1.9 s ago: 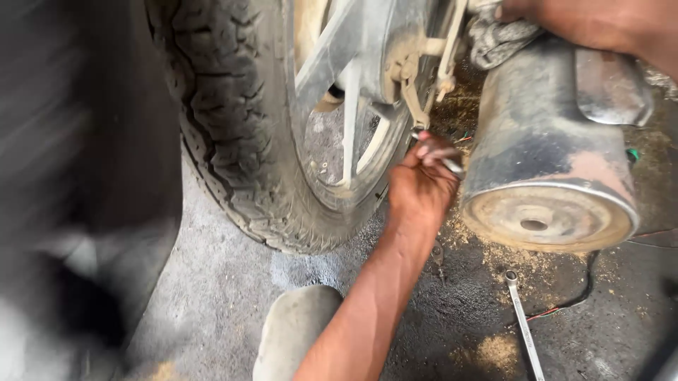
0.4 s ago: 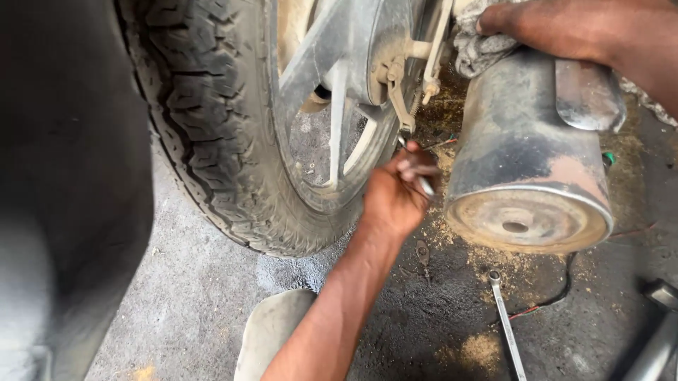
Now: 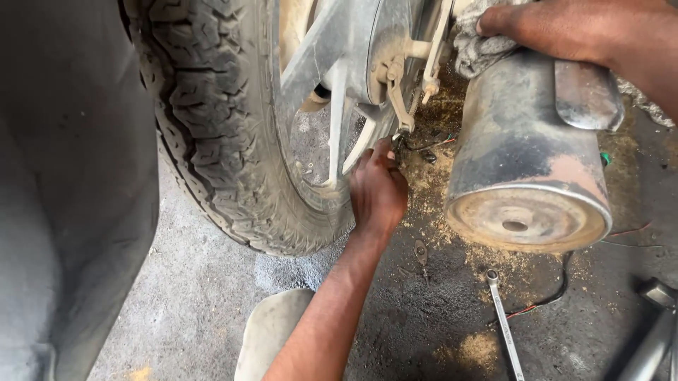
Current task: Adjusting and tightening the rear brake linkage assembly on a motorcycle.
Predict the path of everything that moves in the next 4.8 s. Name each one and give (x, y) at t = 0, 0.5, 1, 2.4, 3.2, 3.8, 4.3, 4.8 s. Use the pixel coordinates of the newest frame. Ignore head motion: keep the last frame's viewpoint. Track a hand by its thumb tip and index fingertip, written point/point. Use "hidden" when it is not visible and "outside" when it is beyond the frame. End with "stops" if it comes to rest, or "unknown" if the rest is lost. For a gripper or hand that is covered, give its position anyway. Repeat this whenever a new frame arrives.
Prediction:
open-end wrench: (390, 156) (406, 192) (391, 163) (392, 161) (413, 172) (400, 172) (388, 163) (395, 180)
left hand: (382, 166)/(389, 142) (400, 178)/(420, 175) (387, 169)/(389, 140) (399, 163)/(407, 154) (409, 158)/(428, 156) (391, 171)/(396, 149) (382, 176)/(385, 146) (394, 169)/(411, 163)
right hand: (491, 23)/(511, 31) (484, 33)/(516, 44) (491, 27)/(498, 28) (483, 30)/(511, 35) (482, 30)/(513, 32) (485, 29)/(513, 35) (496, 23)/(519, 35) (491, 24)/(512, 32)

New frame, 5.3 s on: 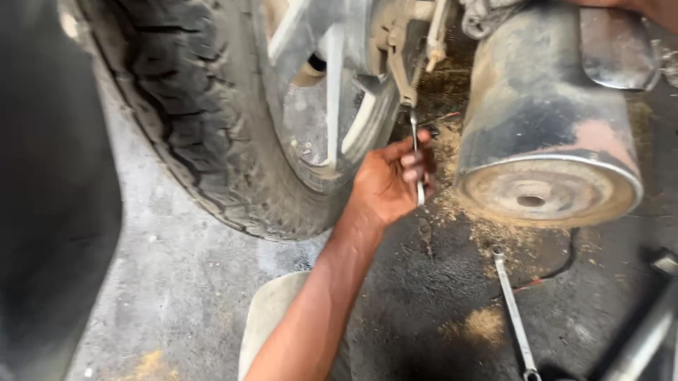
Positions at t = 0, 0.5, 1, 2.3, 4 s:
open-end wrench: (416, 156) (398, 142) (390, 141) (400, 172) (390, 144)
small dark brake adjuster nut: (411, 111) (405, 113) (410, 116) (398, 119) (404, 116)
left hand: (394, 147)/(419, 142) (396, 144)/(415, 139) (380, 158)/(390, 133) (397, 156)/(424, 155) (395, 149)/(414, 149)
right hand: (565, 8)/(581, 15) (592, 121)/(603, 117) unknown

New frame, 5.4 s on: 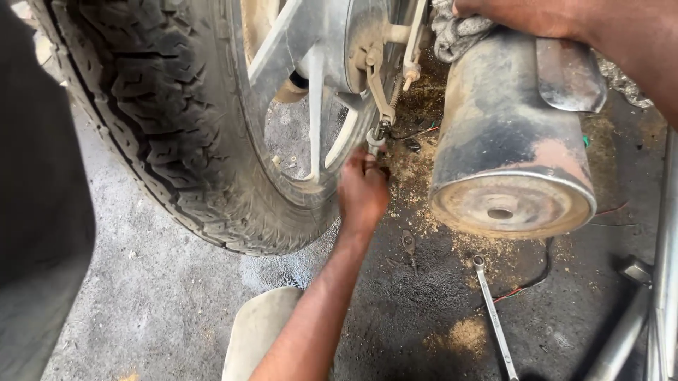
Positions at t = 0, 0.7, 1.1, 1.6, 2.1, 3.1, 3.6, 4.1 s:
open-end wrench: (373, 161) (371, 166) (403, 169) (375, 158) (380, 163) (371, 157) (406, 178) (391, 171)
left hand: (378, 168)/(391, 156) (375, 171)/(390, 159) (380, 169)/(397, 161) (391, 166)/(408, 159) (385, 167)/(403, 164) (363, 177)/(366, 140) (385, 167)/(406, 163) (381, 159)/(399, 157)
right hand: (459, 6)/(491, 18) (459, 15)/(487, 31) (463, 12)/(492, 29) (463, 12)/(491, 17) (469, 16)/(496, 24) (488, 19)/(506, 21) (460, 16)/(479, 16) (456, 12)/(489, 24)

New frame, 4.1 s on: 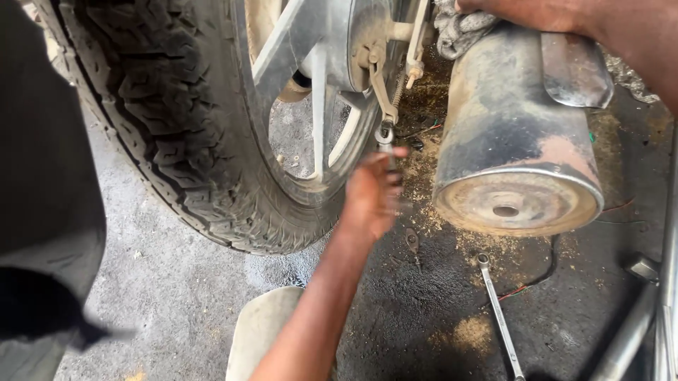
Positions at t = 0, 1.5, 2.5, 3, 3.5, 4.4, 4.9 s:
open-end wrench: (391, 167) (403, 169) (376, 152) (390, 175) (398, 169) (373, 162) (403, 187)
left hand: (380, 155)/(399, 153) (394, 164)/(424, 164) (380, 155)/(402, 154) (388, 164)/(410, 155) (391, 153)/(398, 146) (374, 172)/(386, 155) (386, 174)/(412, 173)
right hand: (454, 4)/(488, 16) (483, 8)/(509, 9) (572, 119)/(584, 115) (518, 0)/(535, 5) (464, 4)/(486, 11) (462, 9)/(487, 12) (456, 7)/(491, 18)

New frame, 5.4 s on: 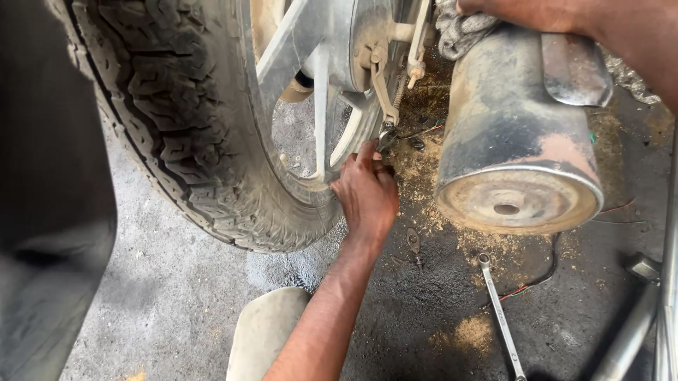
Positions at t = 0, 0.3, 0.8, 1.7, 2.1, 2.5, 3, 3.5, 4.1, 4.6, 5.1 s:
open-end wrench: (378, 156) (373, 155) (407, 188) (386, 176) (377, 157) (392, 165) (377, 156) (375, 158) (403, 189) (401, 170) (417, 269)
left hand: (368, 175)/(372, 141) (365, 166)/(368, 139) (396, 168)/(418, 166) (382, 161)/(400, 164) (372, 165)/(369, 145) (394, 151)/(405, 151) (368, 160)/(375, 142) (374, 163)/(378, 149) (393, 165)/(418, 162) (386, 159)/(403, 160) (398, 143)/(383, 143)

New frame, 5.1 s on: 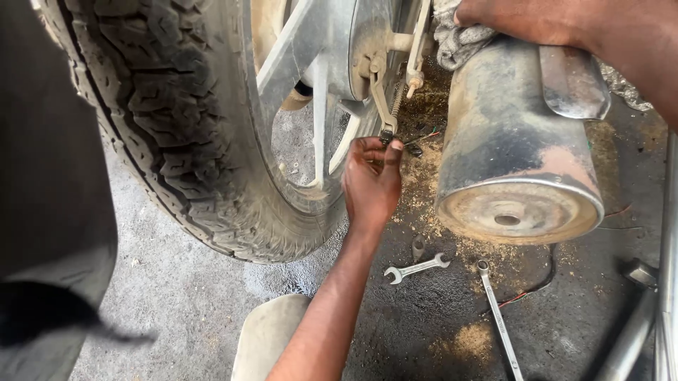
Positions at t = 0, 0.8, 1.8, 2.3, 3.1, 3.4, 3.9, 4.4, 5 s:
left hand: (399, 146)/(384, 145) (386, 137)/(388, 147) (379, 134)/(393, 154) (374, 136)/(395, 158) (373, 139)/(393, 159) (374, 139)/(387, 159) (372, 141)/(385, 152) (378, 138)/(375, 148) (370, 144)/(387, 153)
right hand: (463, 15)/(494, 25) (462, 13)/(488, 23) (463, 14)/(494, 25) (460, 14)/(492, 24) (460, 15)/(477, 20) (459, 14)/(476, 16) (459, 15)/(475, 17) stops

